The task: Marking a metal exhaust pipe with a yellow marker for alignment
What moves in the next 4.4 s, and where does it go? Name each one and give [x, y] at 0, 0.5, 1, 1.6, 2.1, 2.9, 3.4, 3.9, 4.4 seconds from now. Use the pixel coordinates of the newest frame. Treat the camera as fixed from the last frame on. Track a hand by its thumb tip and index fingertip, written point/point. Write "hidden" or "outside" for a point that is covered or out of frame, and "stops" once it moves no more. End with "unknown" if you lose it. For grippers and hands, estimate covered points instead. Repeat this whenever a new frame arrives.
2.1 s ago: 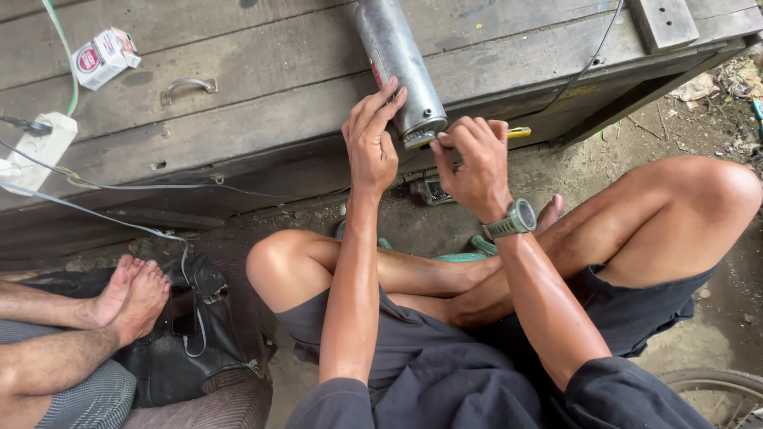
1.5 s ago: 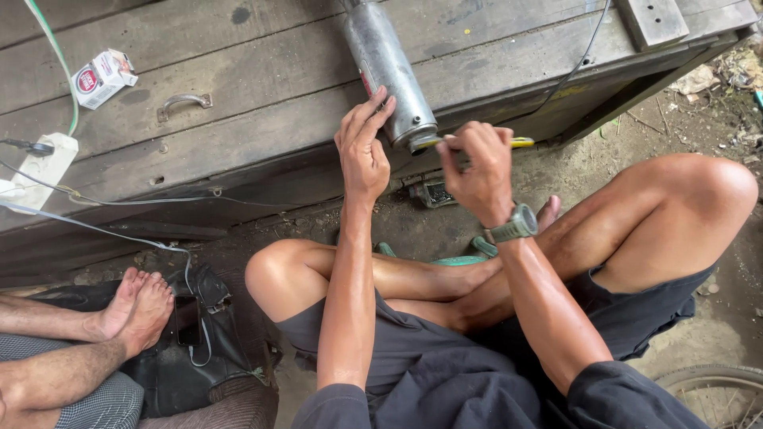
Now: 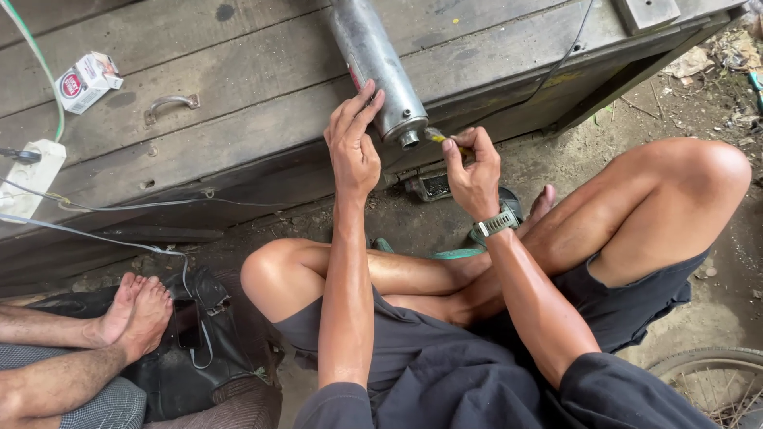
yellow-handled wire brush: [460, 147] [464, 151] [461, 138] [460, 146] [458, 110] [465, 76] [465, 85] [470, 90] [472, 94]
right hand: [449, 140]/[454, 145] [446, 143]/[455, 152] [448, 132]/[460, 138] [447, 138]/[451, 142] [431, 115]/[439, 110] [440, 90]/[445, 85] [438, 97]/[443, 92] [435, 99]/[445, 97] [441, 100]/[449, 104]

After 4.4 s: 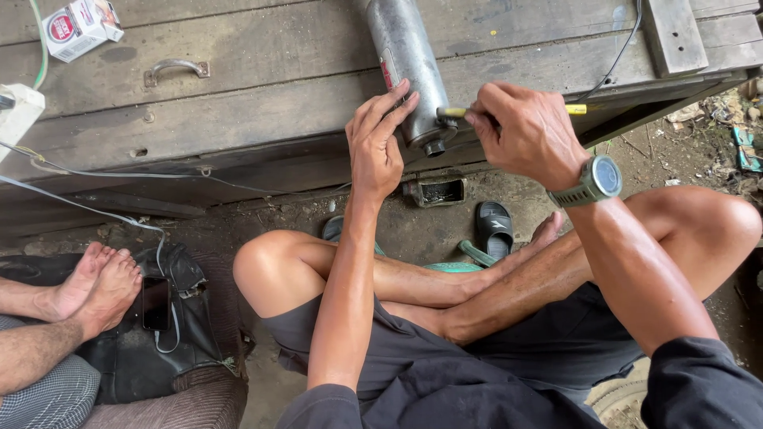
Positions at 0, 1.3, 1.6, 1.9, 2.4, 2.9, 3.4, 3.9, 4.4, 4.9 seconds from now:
yellow-handled wire brush: [508, 111] [523, 111] [516, 111] [522, 103] [519, 76] [527, 64] [535, 89] [505, 114] [497, 111] [492, 85]
right hand: [475, 112]/[481, 117] [476, 101]/[488, 113] [486, 106]/[498, 104] [488, 95]/[500, 96] [481, 87]/[489, 93] [489, 78]/[492, 83] [500, 91]/[505, 92] [475, 117]/[485, 120] [465, 119]/[474, 121] [458, 107]/[462, 103]

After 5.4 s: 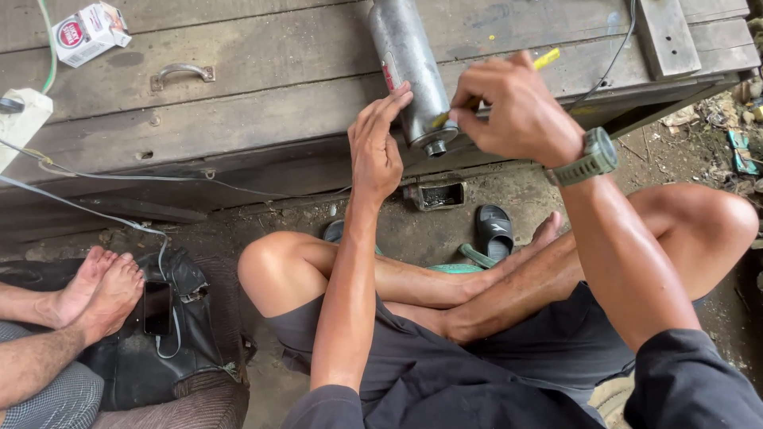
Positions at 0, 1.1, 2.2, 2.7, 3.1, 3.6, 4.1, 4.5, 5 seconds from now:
yellow-handled wire brush: [491, 91] [488, 107] [468, 165] [486, 151] [487, 95] [481, 97] [484, 115] [491, 135] [490, 157]
right hand: [461, 112]/[465, 114] [459, 110]/[464, 106] [458, 135]/[461, 138] [477, 120]/[477, 121] [454, 98]/[454, 103] [456, 106]/[453, 107] [462, 112]/[467, 110] [482, 123]/[483, 121] [484, 128]/[487, 129]

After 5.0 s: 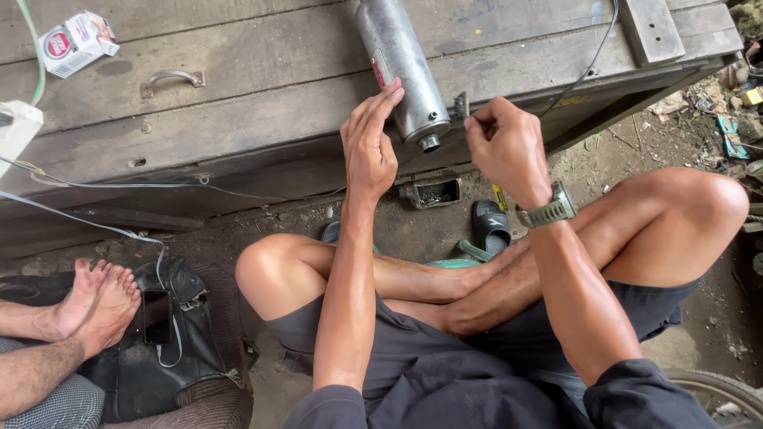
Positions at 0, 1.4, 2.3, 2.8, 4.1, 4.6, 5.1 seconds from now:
yellow-handled wire brush: [482, 150] [485, 141] [463, 157] [469, 150] [458, 141] [447, 159] [469, 144]
silver metal exhaust pipe: [396, 55] [397, 52] [398, 52] [396, 61] [395, 55] [399, 52] [395, 35]
left hand: [376, 125]/[405, 88] [375, 129]/[405, 89] [383, 135]/[402, 92] [381, 138]/[400, 95] [372, 131]/[402, 91] [375, 139]/[396, 99] [376, 161]/[358, 121]
right hand: [474, 122]/[477, 123] [472, 114]/[473, 111] [466, 154]/[469, 152] [467, 149]/[471, 144] [460, 143]/[461, 144] [449, 161]/[454, 158] [474, 156]/[475, 143]

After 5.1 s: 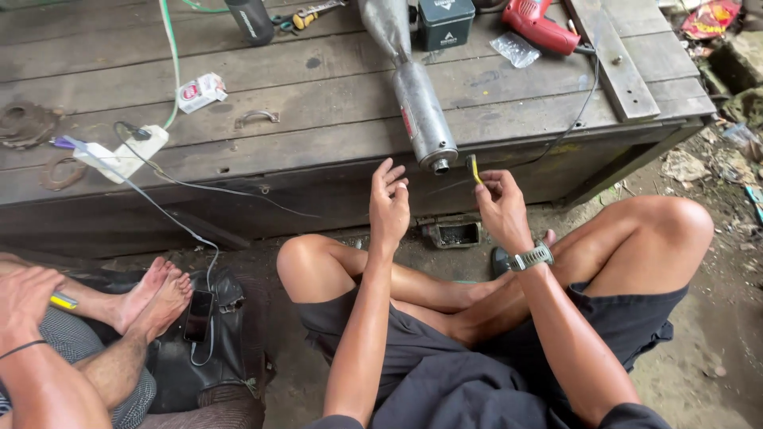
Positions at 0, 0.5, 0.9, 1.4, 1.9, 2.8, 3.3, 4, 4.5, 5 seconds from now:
yellow-handled wire brush: [477, 179] [490, 175] [482, 175] [480, 174] [475, 171] [476, 168] [460, 182] [458, 177] [460, 181] [454, 180]
silver metal exhaust pipe: [417, 101] [423, 118] [411, 115] [411, 111] [420, 110] [423, 107] [428, 109] [422, 109] stops
left hand: [402, 189]/[390, 161] [452, 183]/[424, 151] [453, 171]/[419, 137] [451, 167]/[421, 137] [456, 172]/[443, 136] [457, 165]/[449, 137] [434, 146]/[440, 131] [435, 146]/[438, 128] [436, 148]/[439, 133] [427, 150]/[421, 129]
right hand: [481, 188]/[482, 179] [491, 184]/[496, 172] [481, 185]/[493, 171] [480, 185]/[491, 170] [465, 177]/[471, 169] [453, 173]/[454, 168] [434, 181]/[451, 178] [434, 178]/[450, 181] [434, 180]/[450, 184] [428, 183]/[444, 182]

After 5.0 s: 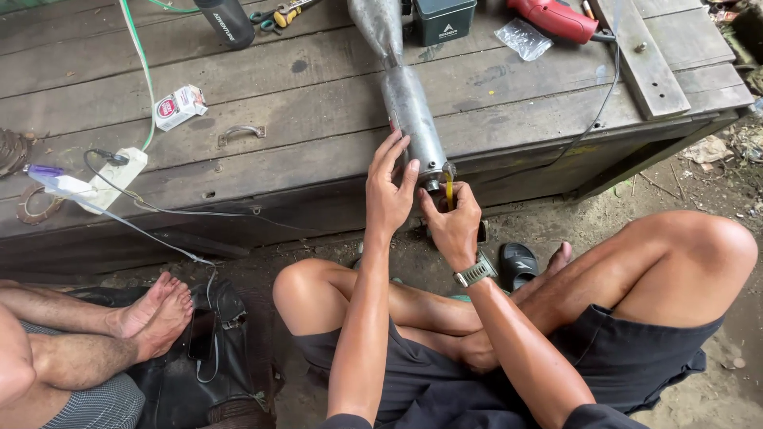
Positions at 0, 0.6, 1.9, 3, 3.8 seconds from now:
yellow-handled wire brush: [449, 189] [466, 185] [471, 132] [461, 177] [463, 171]
silver metal exhaust pipe: [410, 110] [404, 117] [400, 119] [398, 123] [397, 126]
left hand: [418, 161]/[410, 137] [400, 165]/[401, 170] [377, 191]/[394, 202] [390, 188]/[389, 179] [394, 186]/[387, 175]
right hand: [421, 194]/[439, 192] [449, 185]/[455, 185] [475, 144]/[483, 134] [459, 178]/[458, 173] [459, 173]/[458, 170]

